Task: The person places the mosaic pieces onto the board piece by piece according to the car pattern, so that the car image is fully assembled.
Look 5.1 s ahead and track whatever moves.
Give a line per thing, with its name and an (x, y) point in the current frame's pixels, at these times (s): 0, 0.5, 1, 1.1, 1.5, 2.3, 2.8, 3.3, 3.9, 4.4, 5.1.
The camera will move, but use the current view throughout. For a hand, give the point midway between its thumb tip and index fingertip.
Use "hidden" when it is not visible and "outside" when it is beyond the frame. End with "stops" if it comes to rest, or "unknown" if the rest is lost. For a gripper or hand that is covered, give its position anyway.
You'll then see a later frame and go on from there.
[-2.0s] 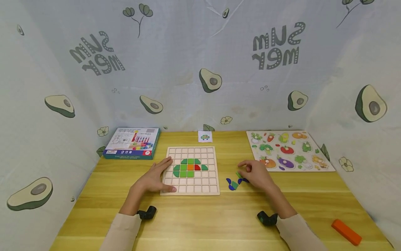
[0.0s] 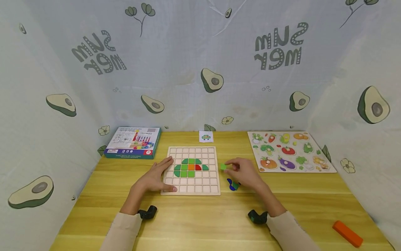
light green square tile: (223, 167) (213, 169) (205, 171) (203, 172) (199, 173) stops
right hand: (232, 169) (222, 171) (213, 174) (212, 175) (207, 175) (208, 175) (225, 173) (242, 175) (244, 185) (244, 186) (245, 182)

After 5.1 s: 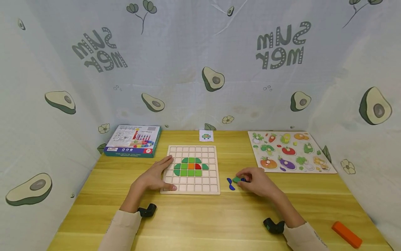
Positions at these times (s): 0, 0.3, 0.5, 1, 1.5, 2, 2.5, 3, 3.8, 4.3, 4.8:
dark green quarter-circle tile: (236, 179) (234, 177) (231, 175) (218, 173) (209, 172) (205, 172) stops
right hand: (245, 182) (243, 179) (239, 178) (227, 175) (216, 175) (212, 174) (212, 174) (215, 174) (238, 180) (239, 181) (240, 178)

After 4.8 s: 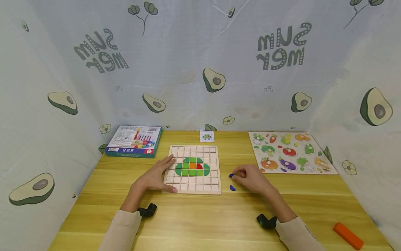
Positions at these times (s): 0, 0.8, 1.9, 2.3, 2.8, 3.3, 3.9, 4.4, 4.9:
blue semicircle tile: (231, 175) (210, 170) (184, 177) stops
right hand: (240, 178) (219, 173) (192, 179) (191, 179) (191, 178) (202, 177) (224, 177) (235, 185) (240, 189)

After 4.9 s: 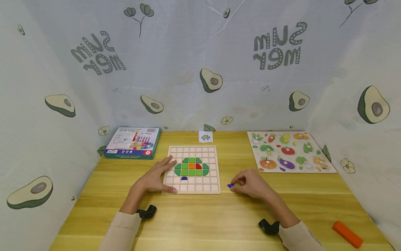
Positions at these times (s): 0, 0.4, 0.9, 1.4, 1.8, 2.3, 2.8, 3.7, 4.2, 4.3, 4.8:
blue semicircle tile: (231, 185) (228, 182) (221, 178) (210, 175) (197, 178) (187, 180) (183, 181) stops
right hand: (238, 189) (236, 186) (228, 182) (217, 180) (204, 181) (193, 183) (190, 182) (210, 178) (234, 177) (238, 177) (250, 181)

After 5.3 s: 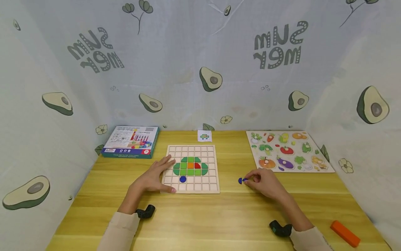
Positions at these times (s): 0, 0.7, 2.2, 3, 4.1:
blue semicircle tile: (245, 179) (231, 172) (196, 177) stops
right hand: (252, 182) (238, 175) (203, 180) (204, 180) (233, 173)

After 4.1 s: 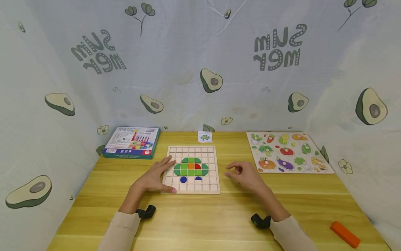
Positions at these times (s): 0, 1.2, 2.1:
blue semicircle tile: hidden (238, 178) (217, 174)
right hand: (233, 173) (246, 182) (227, 178)

